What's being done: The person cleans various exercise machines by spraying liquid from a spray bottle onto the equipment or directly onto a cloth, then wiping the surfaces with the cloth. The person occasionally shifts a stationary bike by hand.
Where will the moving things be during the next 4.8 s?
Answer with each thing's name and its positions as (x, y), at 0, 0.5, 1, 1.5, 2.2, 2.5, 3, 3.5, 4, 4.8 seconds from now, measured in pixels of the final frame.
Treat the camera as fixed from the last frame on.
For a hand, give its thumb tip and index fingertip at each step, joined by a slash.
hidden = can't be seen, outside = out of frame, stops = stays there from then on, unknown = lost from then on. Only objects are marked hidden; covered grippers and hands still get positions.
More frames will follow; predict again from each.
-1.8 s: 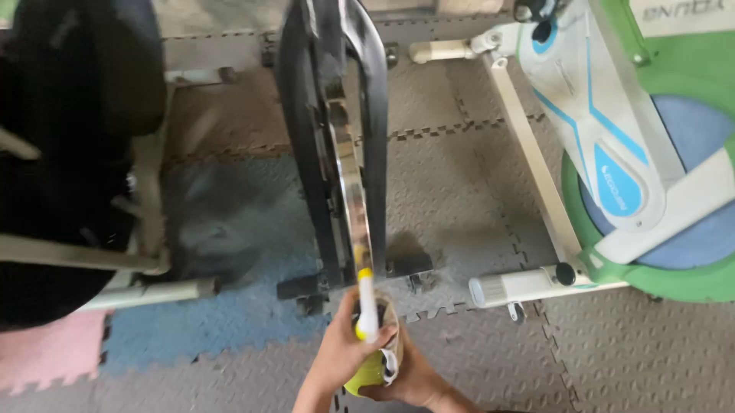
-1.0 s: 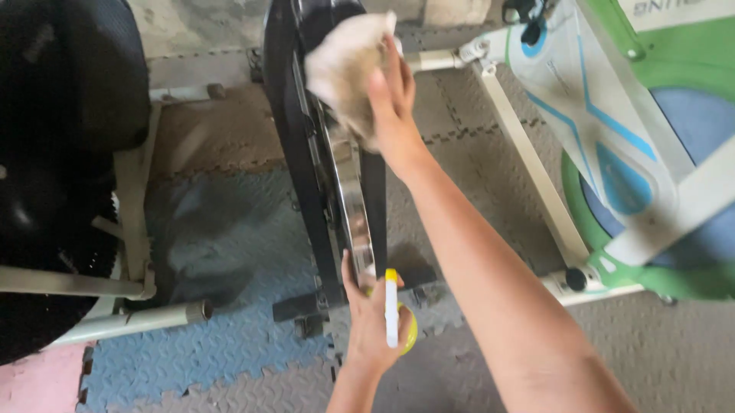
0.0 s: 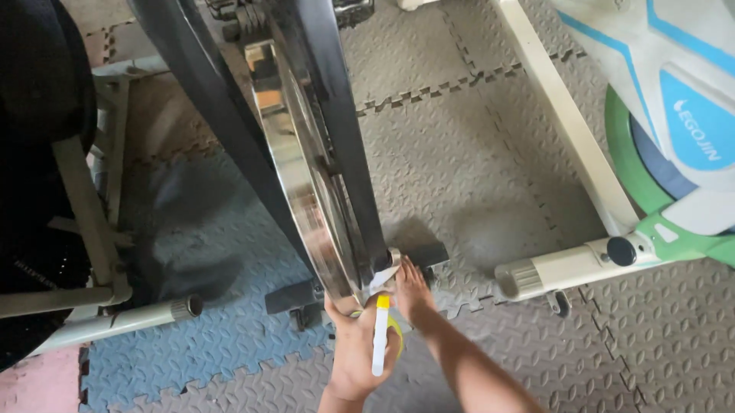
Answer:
yellow spray bottle with white trigger: (385, 338) (392, 332) (389, 332) (313, 376) outside outside (262, 408) (294, 360) (287, 352) (289, 354)
white and dark cleaning cloth: (385, 273) (441, 252) (416, 257) (363, 335) (309, 289) (307, 289) (290, 314) (393, 310) (289, 82) (348, 265)
chrome-rimmed spin bike flywheel: (304, 184) (304, 184) (304, 184) (304, 184) (304, 184) (304, 184) (304, 184) (304, 184) (345, 251) (331, 175)
left hand: (393, 331)/(389, 296) (398, 328)/(399, 296) (397, 329)/(395, 302) (320, 368)/(317, 328) outside outside/(217, 394) outside/(253, 358) (302, 349)/(300, 309) (292, 340)/(292, 300) (292, 339)/(290, 302)
right hand: (388, 283)/(402, 256) (435, 263)/(442, 245) (409, 266)/(405, 245) (370, 347)/(359, 341) (297, 308)/(279, 288) (313, 303)/(295, 287) (295, 347)/(280, 331) (369, 357)/(384, 315) (291, 148)/(273, 70) (335, 292)/(346, 266)

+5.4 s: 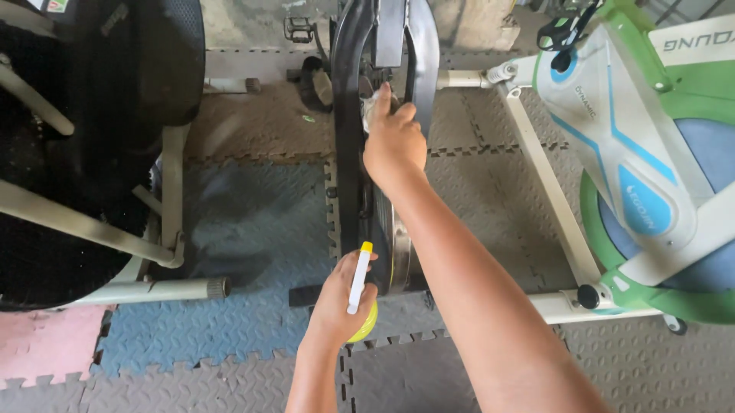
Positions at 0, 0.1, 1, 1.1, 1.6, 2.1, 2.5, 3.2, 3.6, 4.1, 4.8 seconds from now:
yellow spray bottle with white trigger: (361, 296) (359, 298) (359, 298) (358, 300) (351, 301) stops
white and dark cleaning cloth: (377, 110) (380, 123) (388, 116) (388, 101) (399, 179) (406, 204) (421, 166) (406, 279) (388, 134) (387, 119) (392, 148)
chrome-rimmed spin bike flywheel: (393, 229) (390, 238) (390, 246) (390, 232) (391, 160) (396, 171) (390, 238) (400, 190) (383, 247) (386, 251) (372, 189)
left hand: (366, 287)/(371, 256) (365, 290)/(368, 257) (364, 291)/(366, 259) (363, 294)/(366, 261) (356, 294)/(362, 260) (360, 297)/(362, 262) stops
right hand: (382, 139)/(392, 83) (380, 157)/(393, 99) (380, 151)/(388, 93) (378, 130)/(384, 74) (399, 207)/(405, 154) (394, 229)/(406, 189) (380, 132)/(385, 86) (391, 288)/(418, 261) (384, 165)/(390, 107) (387, 153)/(382, 90) (385, 185)/(393, 125)

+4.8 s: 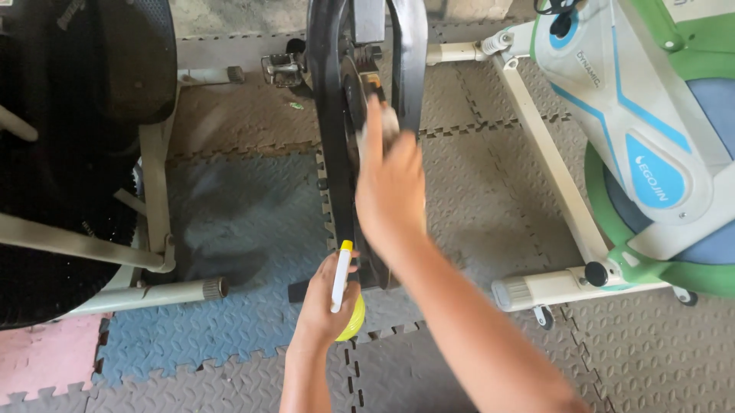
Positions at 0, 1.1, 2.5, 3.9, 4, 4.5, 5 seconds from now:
white and dark cleaning cloth: (380, 126) (394, 217) (375, 98) (416, 137) (415, 132) (404, 248) (381, 107)
chrome-rimmed spin bike flywheel: (362, 172) (380, 167) (382, 225) (391, 221) (389, 221) (391, 174) (385, 231)
right hand: (376, 167)/(380, 101) (379, 237)/(389, 198) (371, 141)/(373, 70) (372, 102)/(378, 48) (368, 87)/(370, 57) (390, 267)/(405, 226) (376, 140)/(370, 86)

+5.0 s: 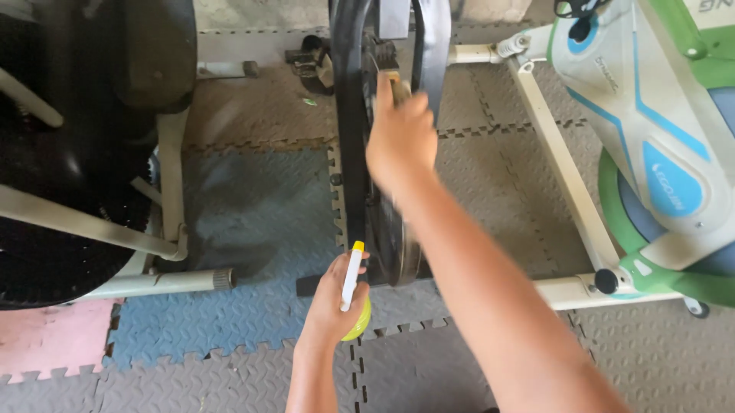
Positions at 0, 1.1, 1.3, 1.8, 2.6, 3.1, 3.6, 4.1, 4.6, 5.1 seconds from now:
yellow spray bottle with white trigger: (355, 294) outside outside outside hidden hidden hidden hidden hidden hidden
white and dark cleaning cloth: (397, 96) (373, 336) outside hidden hidden hidden hidden hidden hidden hidden
chrome-rimmed spin bike flywheel: (394, 224) (352, 148) stops
left hand: (361, 286)/(364, 254) outside/(296, 409) outside outside unknown
right hand: (389, 130)/(387, 73) (366, 304)/(377, 229) outside/(277, 352) unknown

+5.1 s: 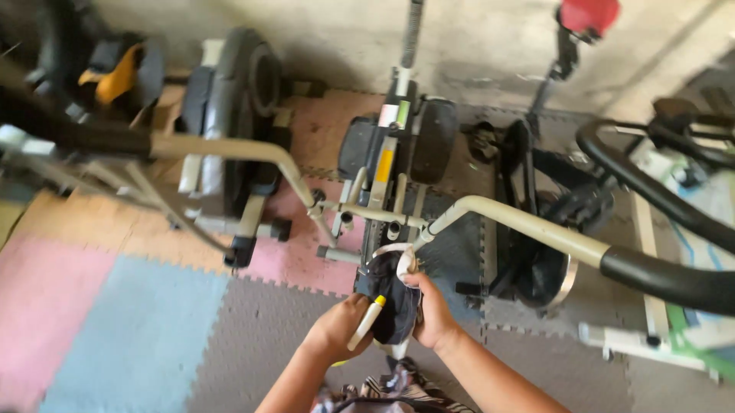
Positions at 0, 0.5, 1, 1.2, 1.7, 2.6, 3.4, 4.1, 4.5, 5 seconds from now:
yellow spray bottle with white trigger: (362, 328) (329, 304) (348, 276) (360, 264) (352, 265) (343, 275) (355, 288) (359, 296) (356, 297) (343, 284)
white and dark cleaning cloth: (393, 294) (359, 301) (384, 264) (392, 242) (376, 238) (382, 233) (362, 298) (371, 299) (405, 284) (376, 251)
black elliptical fan wheel: (377, 218) (377, 218) (377, 218) (377, 218) (376, 225) (376, 240) (379, 233) (379, 233) (379, 233) (386, 228)
left hand: (370, 338)/(373, 319) (331, 310)/(348, 287) (352, 277)/(354, 262) (362, 265)/(360, 256) (356, 264)/(356, 253) (348, 276)/(351, 258) (361, 294)/(360, 268) (365, 300)/(365, 274) (362, 297)/(361, 273) (346, 289)/(353, 264)
right hand: (409, 275)/(390, 277) (377, 292)/(369, 283) (391, 259)/(394, 254) (386, 242)/(393, 238) (372, 237)/(396, 225) (378, 243)/(397, 222) (346, 307)/(361, 284) (359, 307)/(380, 281) (417, 286)/(417, 274) (366, 258)/(373, 241)

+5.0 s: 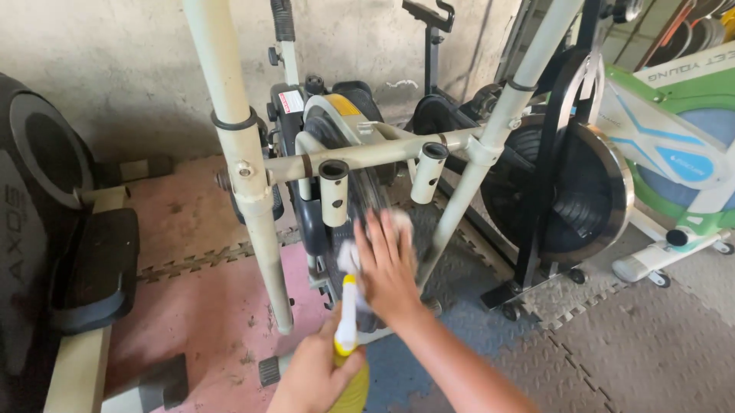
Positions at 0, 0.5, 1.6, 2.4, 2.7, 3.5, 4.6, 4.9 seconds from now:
yellow spray bottle with white trigger: (348, 350) (342, 355) (360, 366) (348, 377) (345, 373) (365, 368) (389, 363) (380, 369)
white and dark cleaning cloth: (373, 243) (376, 336) (392, 312) (374, 250) (372, 242) (393, 303) (369, 207) (393, 287)
black elliptical fan wheel: (362, 212) (356, 233) (360, 230) (354, 218) (359, 203) (361, 224) (357, 225) (355, 225)
left hand: (358, 354)/(343, 299) (352, 352)/(345, 306) (372, 358)/(368, 334) (361, 366)/(358, 335) (358, 362)/(356, 341) (378, 354)/(367, 327) (402, 346)/(376, 306) (392, 354)/(369, 311)
right hand: (361, 272)/(360, 222) (380, 332)/(390, 295) (387, 311)/(408, 277) (368, 270)/(370, 237) (367, 261)/(372, 228) (374, 335)/(385, 309) (356, 246)/(367, 203) (374, 310)/(381, 285)

